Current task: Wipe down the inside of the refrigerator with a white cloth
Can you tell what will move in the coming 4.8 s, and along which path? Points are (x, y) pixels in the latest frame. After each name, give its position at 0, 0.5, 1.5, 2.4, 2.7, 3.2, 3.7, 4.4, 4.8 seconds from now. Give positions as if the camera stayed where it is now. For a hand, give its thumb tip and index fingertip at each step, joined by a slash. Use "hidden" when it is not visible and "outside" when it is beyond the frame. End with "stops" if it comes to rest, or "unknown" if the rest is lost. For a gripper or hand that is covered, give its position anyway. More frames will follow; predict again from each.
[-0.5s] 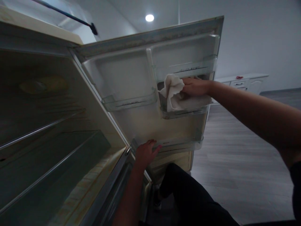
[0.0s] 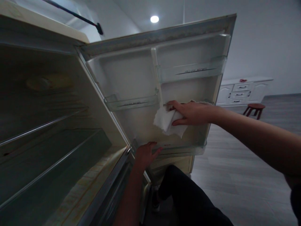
white cloth: (169, 120) (176, 118) (181, 114) (169, 107) (186, 104) (175, 104) (141, 128) (140, 122) (172, 133)
upper refrigerator door: (160, 97) (159, 96) (159, 95) (155, 96) (154, 98) (155, 97) (157, 96) (159, 95) (160, 95)
left hand: (161, 148)/(157, 143) (161, 148)/(157, 143) (161, 149)/(156, 143) (164, 141)/(157, 139) (166, 139)/(157, 138) (165, 141)/(158, 139) unknown
right hand: (173, 125)/(165, 108) (179, 124)/(172, 110) (185, 120)/(185, 111) (177, 110)/(174, 105) (194, 105)/(191, 98) (173, 108)/(181, 104) (155, 131)/(150, 127) (148, 126)/(146, 123) (180, 132)/(177, 131)

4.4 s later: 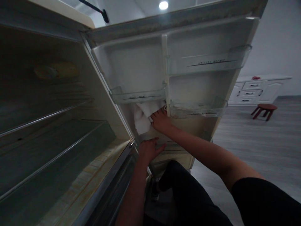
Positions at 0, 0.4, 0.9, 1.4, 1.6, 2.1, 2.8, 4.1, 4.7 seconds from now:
white cloth: (145, 116) (176, 129) (187, 126) (142, 123) (140, 123) (166, 129) (163, 137) (135, 153) (163, 147)
left hand: (165, 145)/(159, 139) (165, 144)/(160, 139) (167, 144)/(160, 137) (169, 143)/(161, 140) (168, 143)/(160, 139) (168, 144)/(160, 140) (168, 144)/(158, 144) (152, 171)/(150, 164) (144, 162)/(143, 157)
right hand: (152, 121)/(150, 118) (184, 129)/(182, 128) (192, 129)/(193, 124) (146, 128)/(142, 124) (144, 125)/(136, 119) (172, 129)/(167, 129) (174, 136)/(167, 138) (142, 148)/(142, 147) (169, 144)/(167, 139)

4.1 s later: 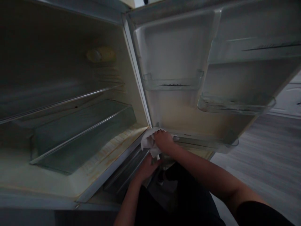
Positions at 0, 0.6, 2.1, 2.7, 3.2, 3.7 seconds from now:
white cloth: (150, 141) (178, 142) hidden (160, 142) (172, 141) (183, 141)
left hand: (162, 161)/(161, 154) (156, 151)/(157, 146) (163, 146)/(158, 132) (164, 147)/(156, 132) (167, 145)/(165, 131) (169, 143)/(164, 131)
right hand: (157, 138)/(157, 137) (185, 141)/(183, 136) unknown

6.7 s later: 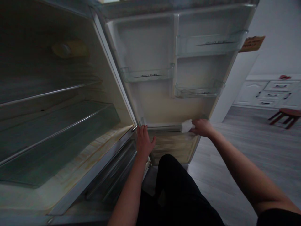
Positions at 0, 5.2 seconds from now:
white cloth: (187, 127) outside
upper refrigerator door: (172, 75) outside
left hand: (154, 136)/(147, 125) outside
right hand: (189, 129)/(191, 126) outside

